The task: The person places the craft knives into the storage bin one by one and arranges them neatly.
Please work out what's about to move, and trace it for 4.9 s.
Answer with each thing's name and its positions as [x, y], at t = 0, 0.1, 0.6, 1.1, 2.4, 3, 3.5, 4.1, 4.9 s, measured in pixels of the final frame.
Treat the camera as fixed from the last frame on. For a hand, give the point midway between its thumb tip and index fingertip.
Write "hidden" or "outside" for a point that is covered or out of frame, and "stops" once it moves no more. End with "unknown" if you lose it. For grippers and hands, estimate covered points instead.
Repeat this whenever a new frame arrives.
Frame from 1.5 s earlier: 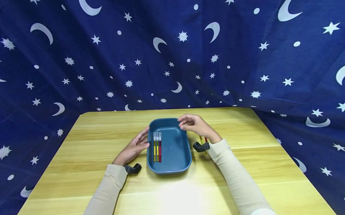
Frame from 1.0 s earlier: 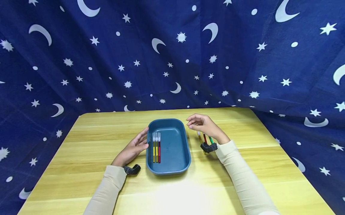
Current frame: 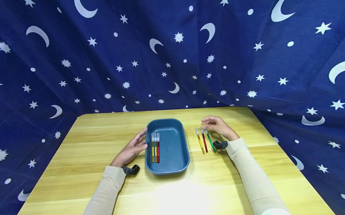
green craft knife: [210, 140] [210, 140] [210, 140] [210, 140] [210, 138] [205, 138] [198, 139] [188, 138] [175, 140]
right hand: [208, 125] [208, 125] [210, 127] [210, 130] [210, 126] [206, 126] [199, 126] [188, 125] [177, 127]

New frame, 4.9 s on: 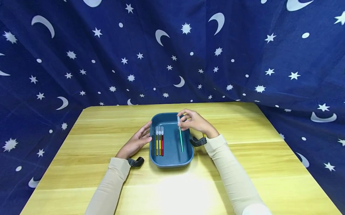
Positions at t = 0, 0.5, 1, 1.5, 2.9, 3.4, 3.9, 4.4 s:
green craft knife: [181, 134] [174, 135] [169, 135] [167, 137] [164, 141] stops
right hand: [182, 121] [175, 122] [172, 123] [169, 125] [165, 130] [166, 125] [166, 124] [172, 121]

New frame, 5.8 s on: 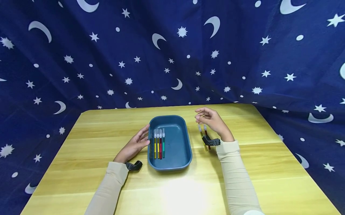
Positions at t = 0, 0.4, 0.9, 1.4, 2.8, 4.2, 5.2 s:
red craft knife: [207, 137] [207, 137] [207, 137] [208, 136] [208, 133] [196, 128] [181, 134]
right hand: [200, 115] [205, 117] [208, 121] [209, 124] [208, 121] [198, 115] [181, 120]

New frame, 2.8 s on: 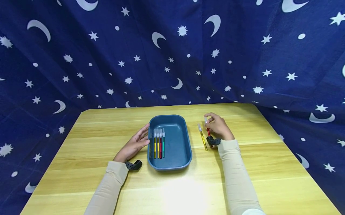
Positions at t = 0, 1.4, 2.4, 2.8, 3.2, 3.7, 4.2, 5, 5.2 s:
red craft knife: [209, 133] [196, 128] [181, 134] [175, 136] [170, 137] [168, 139] [166, 141] stops
right hand: [209, 121] [198, 115] [181, 120] [174, 122] [170, 124] [169, 128] [167, 130] stops

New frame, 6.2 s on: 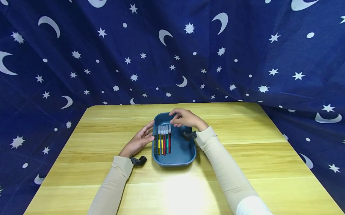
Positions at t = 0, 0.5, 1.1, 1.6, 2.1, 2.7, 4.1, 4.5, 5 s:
right hand: [174, 119] [179, 118] [189, 117] [197, 116] [203, 119] [207, 120] [207, 126] stops

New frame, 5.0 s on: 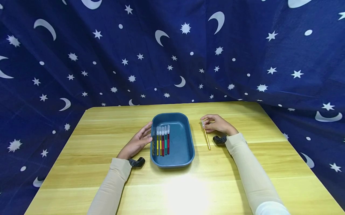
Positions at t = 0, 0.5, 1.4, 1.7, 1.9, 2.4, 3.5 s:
gold craft knife: [206, 136] [205, 134] [194, 129] [189, 129] [186, 130] [179, 132] [170, 138]
right hand: [207, 124] [205, 122] [195, 116] [190, 116] [187, 117] [179, 118] [172, 127]

